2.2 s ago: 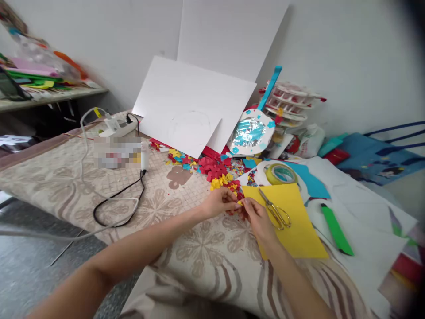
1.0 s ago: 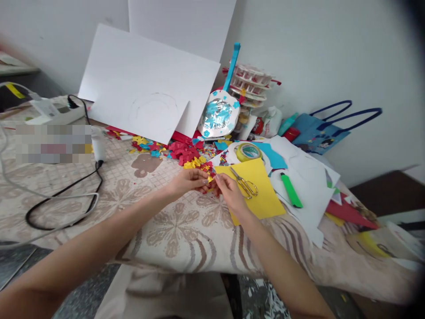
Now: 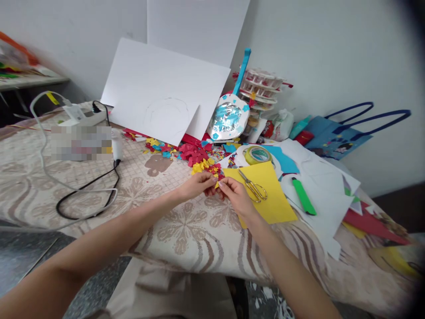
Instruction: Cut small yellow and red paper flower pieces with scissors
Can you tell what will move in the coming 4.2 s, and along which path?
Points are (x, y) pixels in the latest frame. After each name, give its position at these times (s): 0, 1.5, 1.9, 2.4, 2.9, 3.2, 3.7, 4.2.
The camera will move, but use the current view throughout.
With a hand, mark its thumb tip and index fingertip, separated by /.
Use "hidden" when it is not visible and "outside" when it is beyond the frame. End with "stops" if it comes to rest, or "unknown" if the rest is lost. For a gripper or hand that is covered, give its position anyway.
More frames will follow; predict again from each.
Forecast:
gold-handled scissors: (252, 186) (250, 185) (253, 177) (235, 181) (238, 179) (234, 181) stops
small yellow paper piece: (217, 184) (216, 177) (217, 174) (221, 180) (222, 183) (221, 185) (220, 185) (217, 177)
left hand: (220, 179)/(214, 188) (213, 182)/(214, 178) (214, 180)/(214, 175) (221, 186)/(218, 181) (222, 186)/(218, 189) (223, 185)/(217, 192) (224, 188)/(216, 192) (219, 181)/(214, 183)
right hand: (220, 183)/(219, 189) (255, 191)/(255, 187) (251, 183)/(257, 174) (223, 184)/(228, 183) (225, 183)/(230, 184) (223, 185)/(229, 184) (223, 185)/(227, 185) (226, 182)/(227, 187)

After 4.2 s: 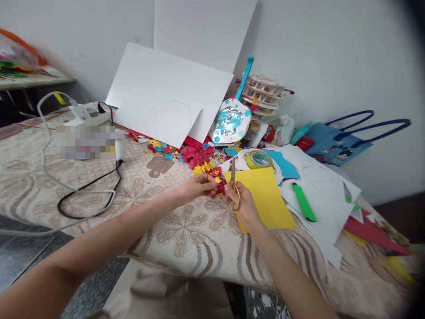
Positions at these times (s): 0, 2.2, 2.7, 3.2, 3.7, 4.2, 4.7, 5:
gold-handled scissors: (234, 185) (237, 189) (238, 188) (240, 186) (239, 186) (240, 184) (226, 198) (225, 200)
small yellow paper piece: (218, 180) (222, 193) (222, 191) (224, 190) (224, 189) (222, 186) (216, 176) (216, 176)
right hand: (227, 185)/(228, 190) (225, 191)/(226, 195) (226, 190)/(227, 195) (227, 190)/(228, 194) (226, 190)/(227, 193) (229, 186)/(227, 191) (219, 199)/(227, 208) (218, 203)/(227, 213)

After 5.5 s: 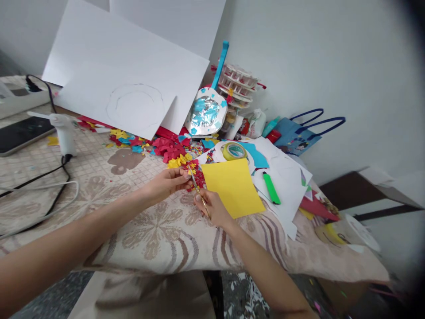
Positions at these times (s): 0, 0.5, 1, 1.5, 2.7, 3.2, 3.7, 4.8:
gold-handled scissors: (200, 193) (199, 193) (199, 194) (200, 195) (200, 201) (202, 203) (203, 201) (207, 189)
small yellow paper piece: (191, 172) (191, 172) (191, 173) (191, 173) (189, 184) (188, 188) (188, 187) (190, 174)
left hand: (193, 176)/(189, 179) (192, 177)/(189, 179) (192, 177)/(189, 180) (192, 178)/(188, 179) (189, 188)/(187, 187) (187, 193)/(187, 191) (189, 191)/(187, 190) (190, 177)/(186, 178)
right hand: (193, 196)/(200, 207) (191, 197)/(199, 206) (190, 199)/(202, 207) (192, 199)/(203, 208) (195, 212)/(203, 218) (199, 214)/(208, 221) (204, 210)/(206, 220) (208, 194)/(205, 205)

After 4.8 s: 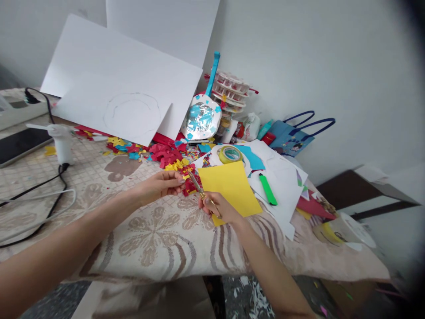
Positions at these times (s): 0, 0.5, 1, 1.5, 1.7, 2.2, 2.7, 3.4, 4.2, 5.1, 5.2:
gold-handled scissors: (203, 193) (202, 195) (198, 200) (198, 201) (197, 201) (197, 201) (197, 202) (199, 196) (196, 198) stops
right hand: (204, 198)/(202, 209) (204, 200)/(202, 212) (199, 207)/(203, 217) (196, 208)/(204, 216) (196, 210)/(209, 215) (195, 212)/(210, 214) (193, 210)/(207, 215) (196, 206)/(202, 212) (193, 208)/(204, 215) stops

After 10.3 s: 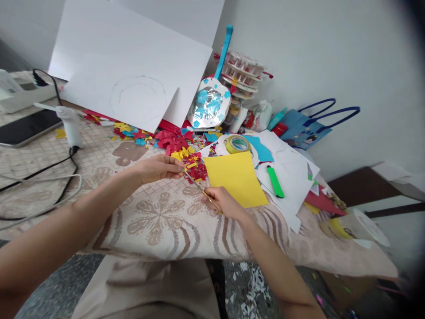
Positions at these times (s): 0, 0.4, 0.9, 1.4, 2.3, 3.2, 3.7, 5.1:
gold-handled scissors: (202, 189) (202, 189) (202, 189) (232, 171) (236, 175) stops
small yellow paper piece: (186, 167) (186, 168) (183, 162) (183, 159) (187, 163) (190, 165) stops
right hand: (199, 199)/(212, 204) (198, 197)/(210, 204) (196, 198)/(207, 203) (230, 177)/(235, 178) (189, 164)/(190, 167) (191, 166)/(192, 169) (192, 165)/(192, 168) (189, 168)/(195, 168)

